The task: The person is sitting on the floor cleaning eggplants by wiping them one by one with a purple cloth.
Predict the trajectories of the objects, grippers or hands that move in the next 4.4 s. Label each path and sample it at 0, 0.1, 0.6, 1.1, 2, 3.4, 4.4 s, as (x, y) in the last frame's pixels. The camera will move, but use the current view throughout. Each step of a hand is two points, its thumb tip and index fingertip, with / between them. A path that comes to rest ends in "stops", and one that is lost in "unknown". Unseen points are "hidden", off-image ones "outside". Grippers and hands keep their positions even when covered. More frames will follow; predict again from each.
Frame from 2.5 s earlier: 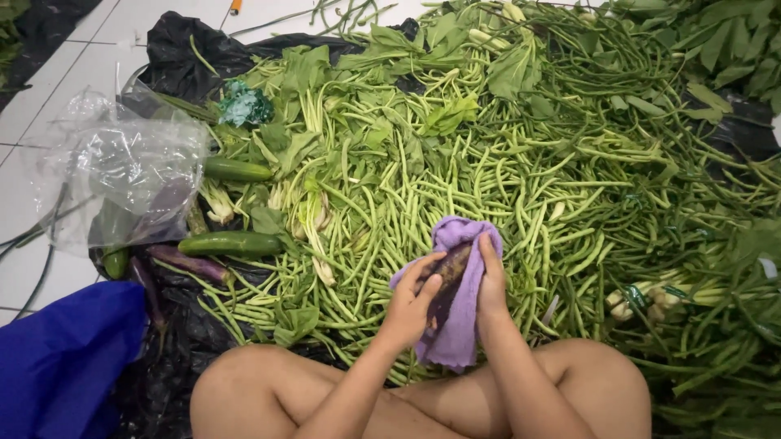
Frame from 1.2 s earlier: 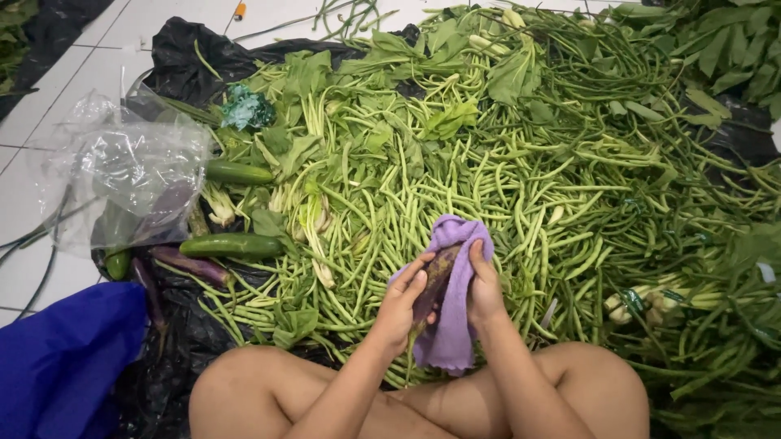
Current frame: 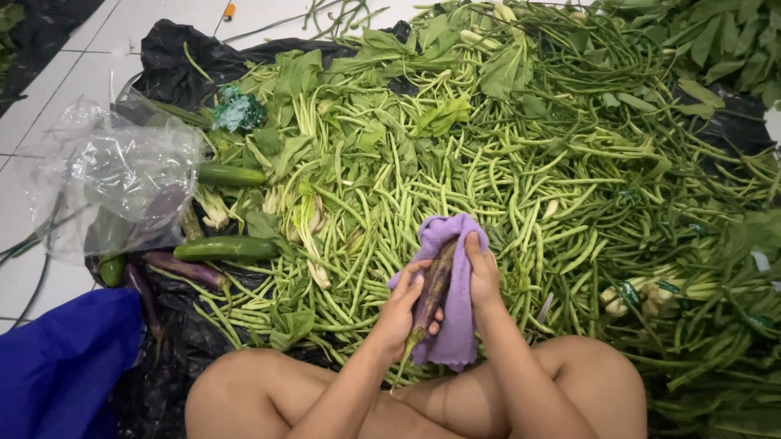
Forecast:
mottled purple eggplant: (431, 294) (430, 293) (430, 293) (429, 295) (423, 308) (428, 329) (409, 281)
purple cloth: (453, 293) (453, 292) (455, 288) (451, 289) (445, 293) (454, 315) (441, 301)
left hand: (418, 279)/(426, 264) (417, 278)/(425, 265) (416, 278)/(425, 264) (417, 278)/(429, 267) (411, 291)/(414, 275) (422, 317)/(432, 296) (396, 274)/(399, 256)
right hand: (472, 232)/(463, 249) (471, 231)/(463, 252) (466, 230)/(461, 246) (458, 239)/(452, 244) (426, 277)/(427, 248) (447, 320)/(439, 307) (425, 311)/(416, 290)

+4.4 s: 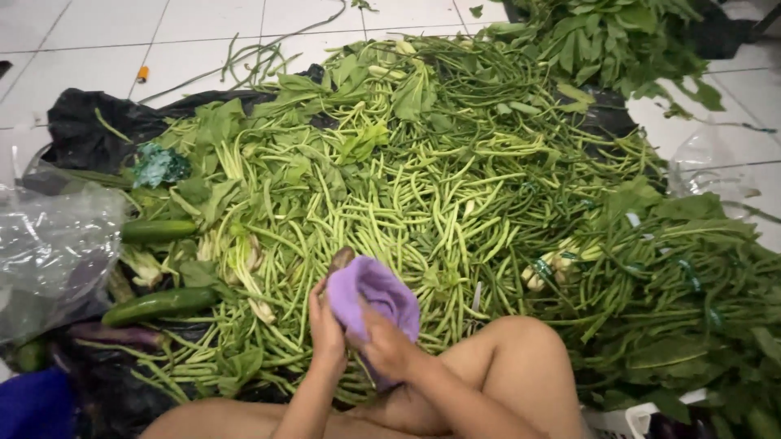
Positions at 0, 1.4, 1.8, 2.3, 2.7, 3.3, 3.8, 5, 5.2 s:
mottled purple eggplant: (344, 299) (341, 309) (368, 333) (373, 340) (376, 345) (335, 303) (360, 333) (377, 351) (385, 339)
purple cloth: (373, 310) (367, 324) (387, 318) (388, 309) (392, 345) (368, 322) (375, 308) (388, 314) (392, 324)
left hand: (333, 295)/(335, 279) (324, 299)/(328, 284) (352, 312)/(353, 299) (365, 321)/(363, 302) (374, 339)/(381, 323) (327, 285)/(331, 283) (364, 308)/(366, 299) (377, 328)/(371, 296) (391, 346)/(388, 308)
right hand: (359, 322)/(350, 305) (352, 353)/(344, 345) (375, 318)/(363, 318) (373, 303)/(366, 293) (391, 282)/(391, 308) (344, 347)/(339, 318) (368, 296)/(366, 286) (376, 309)/(386, 279) (403, 281)/(398, 274)

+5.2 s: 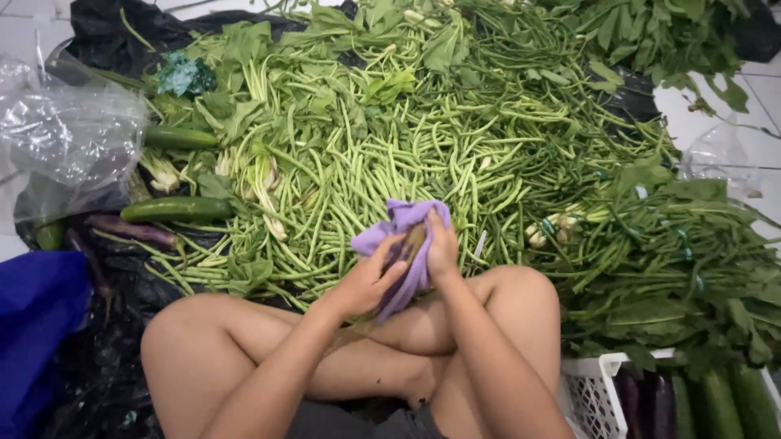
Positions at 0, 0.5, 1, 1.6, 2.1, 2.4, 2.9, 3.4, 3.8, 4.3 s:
mottled purple eggplant: (398, 262) (381, 264) (388, 260) (385, 273) (374, 244) (359, 231) (344, 221) (391, 273) (393, 223) (343, 210)
purple cloth: (404, 252) (397, 250) (400, 270) (400, 261) (394, 267) (386, 252) (378, 257) (404, 273) (418, 256) (386, 252)
left hand: (406, 264)/(405, 234) (390, 248)/(384, 223) (391, 249)/(395, 226) (389, 259)/(390, 238) (382, 237)/(386, 218) (359, 221)/(357, 197) (328, 213)/(340, 183) (406, 272)/(395, 229) (363, 247)/(375, 215) (342, 217)/(328, 197)
right hand: (422, 213)/(416, 209) (384, 245)/(402, 214) (419, 225)/(401, 214) (396, 245)/(410, 213) (401, 229)/(387, 214) (367, 258)/(367, 230) (361, 268)/(350, 245) (409, 217)/(401, 225) (439, 205)/(432, 204) (369, 257)/(364, 254)

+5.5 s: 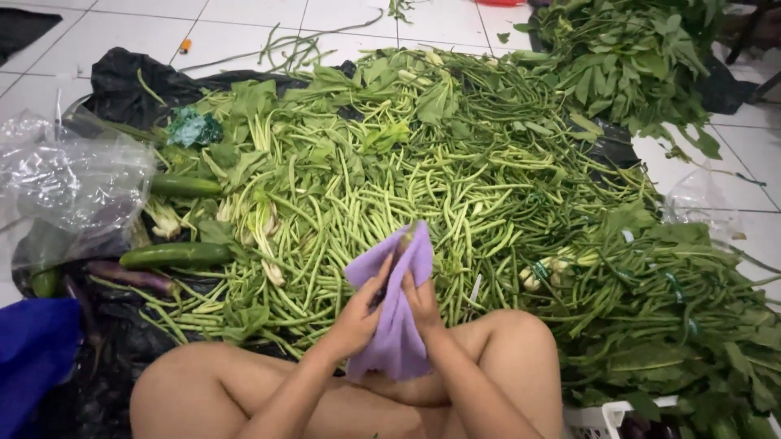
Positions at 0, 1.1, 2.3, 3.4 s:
mottled purple eggplant: (390, 271) (371, 272) (368, 282) (304, 248)
purple cloth: (395, 305) (401, 283) (392, 292) (365, 333)
left hand: (395, 299)/(391, 257) (374, 263)/(375, 239) (358, 277)/(353, 252) (320, 253)/(311, 243)
right hand: (403, 269)/(396, 252) (409, 265)/(399, 255) (362, 298)/(357, 277) (365, 377)/(346, 349)

